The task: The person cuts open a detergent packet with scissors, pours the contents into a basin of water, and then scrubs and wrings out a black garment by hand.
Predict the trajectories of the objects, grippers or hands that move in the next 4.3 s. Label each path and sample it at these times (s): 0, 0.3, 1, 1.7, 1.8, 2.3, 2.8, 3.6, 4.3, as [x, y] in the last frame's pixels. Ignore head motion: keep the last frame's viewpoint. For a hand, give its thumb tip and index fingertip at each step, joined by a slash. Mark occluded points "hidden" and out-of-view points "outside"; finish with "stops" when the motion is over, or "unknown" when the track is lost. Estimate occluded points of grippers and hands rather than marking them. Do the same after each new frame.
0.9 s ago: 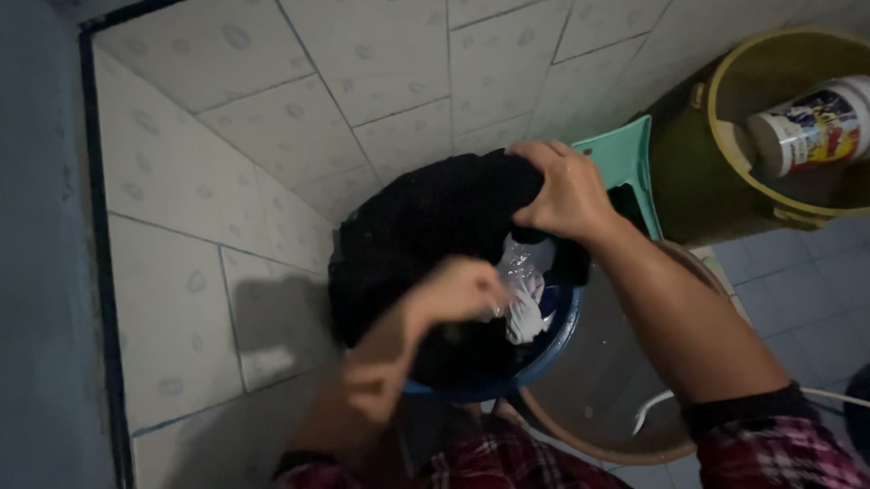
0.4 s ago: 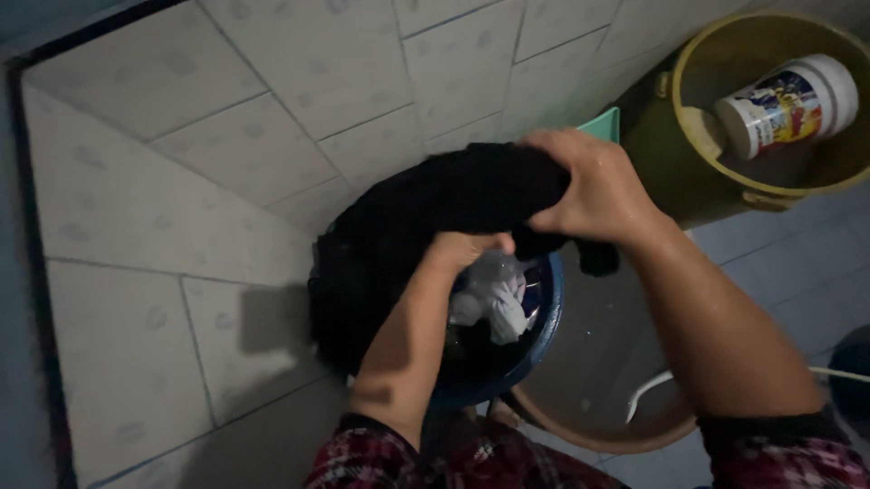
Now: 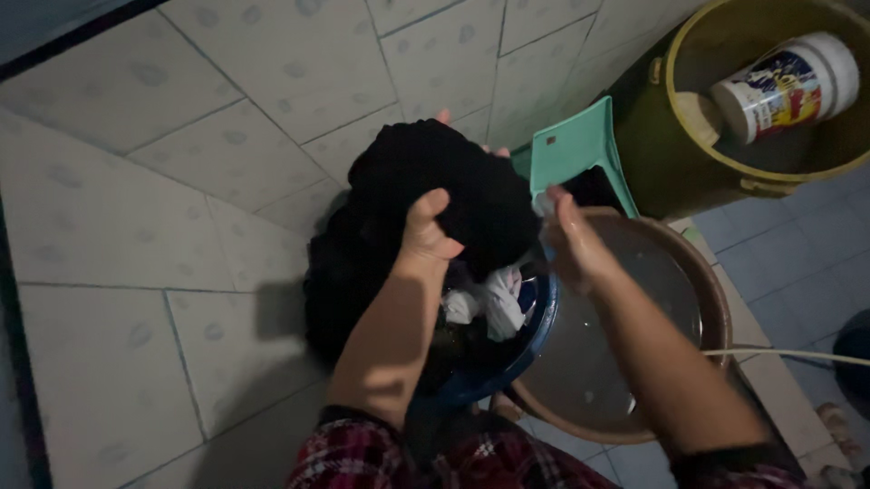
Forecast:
black garment: [451, 187] [462, 202] [425, 182] [439, 195] [443, 202] [478, 198] [444, 186] [452, 208] [551, 173]
left hand: [444, 198]/[444, 115] [438, 215]/[450, 117] [428, 148]/[431, 141] [404, 203]/[403, 114] [413, 212]/[418, 120] [468, 186]/[472, 172] [508, 198]/[510, 219] [520, 244]/[452, 266] [617, 217]/[615, 213]
right hand: [549, 209]/[549, 173] [520, 213]/[475, 210] [529, 215]/[528, 213] [582, 217]/[495, 203] [591, 194]/[507, 193] [561, 177]/[595, 157] [444, 336]/[444, 327] [435, 315]/[430, 296] [602, 264]/[649, 192]

